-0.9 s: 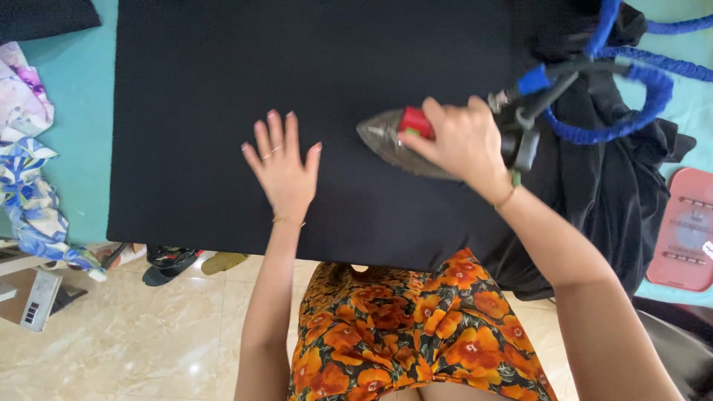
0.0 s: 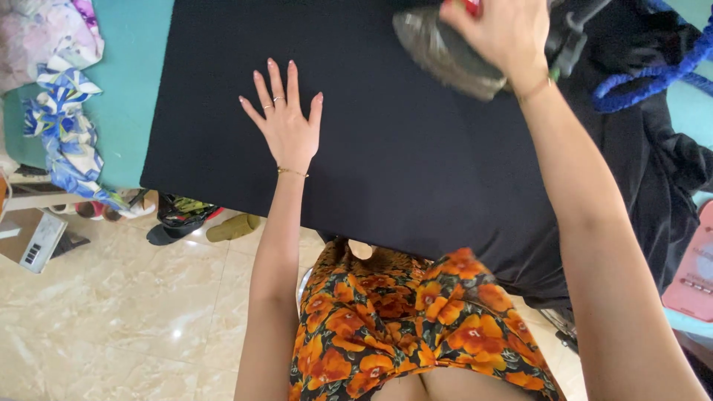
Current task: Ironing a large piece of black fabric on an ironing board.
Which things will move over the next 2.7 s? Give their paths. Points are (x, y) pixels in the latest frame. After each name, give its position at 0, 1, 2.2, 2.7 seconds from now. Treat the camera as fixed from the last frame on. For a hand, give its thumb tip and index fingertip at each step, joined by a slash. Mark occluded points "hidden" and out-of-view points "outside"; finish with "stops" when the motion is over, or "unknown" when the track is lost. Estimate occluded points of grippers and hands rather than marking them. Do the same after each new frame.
steam iron with red handle: (474, 47) (398, 44) (507, 146) outside
left hand: (318, 94)/(290, 64) (272, 98)/(240, 73) (253, 91)/(219, 67) (235, 91)/(202, 69)
right hand: (445, 36)/(473, 23) (363, 19)/(393, 4) (500, 156)/(496, 141) outside

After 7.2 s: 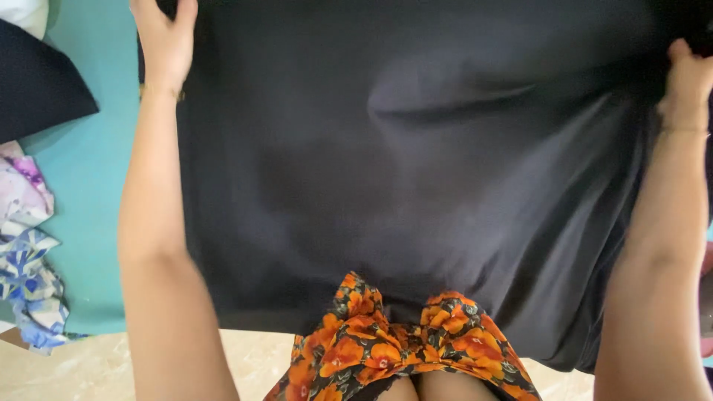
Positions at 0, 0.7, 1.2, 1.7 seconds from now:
large black fabric: (412, 167) (434, 194) (435, 201) (442, 221)
right hand: (678, 46)/(697, 35) (575, 284)/(622, 278) (642, 297)/(659, 288) (679, 276)/(680, 260)

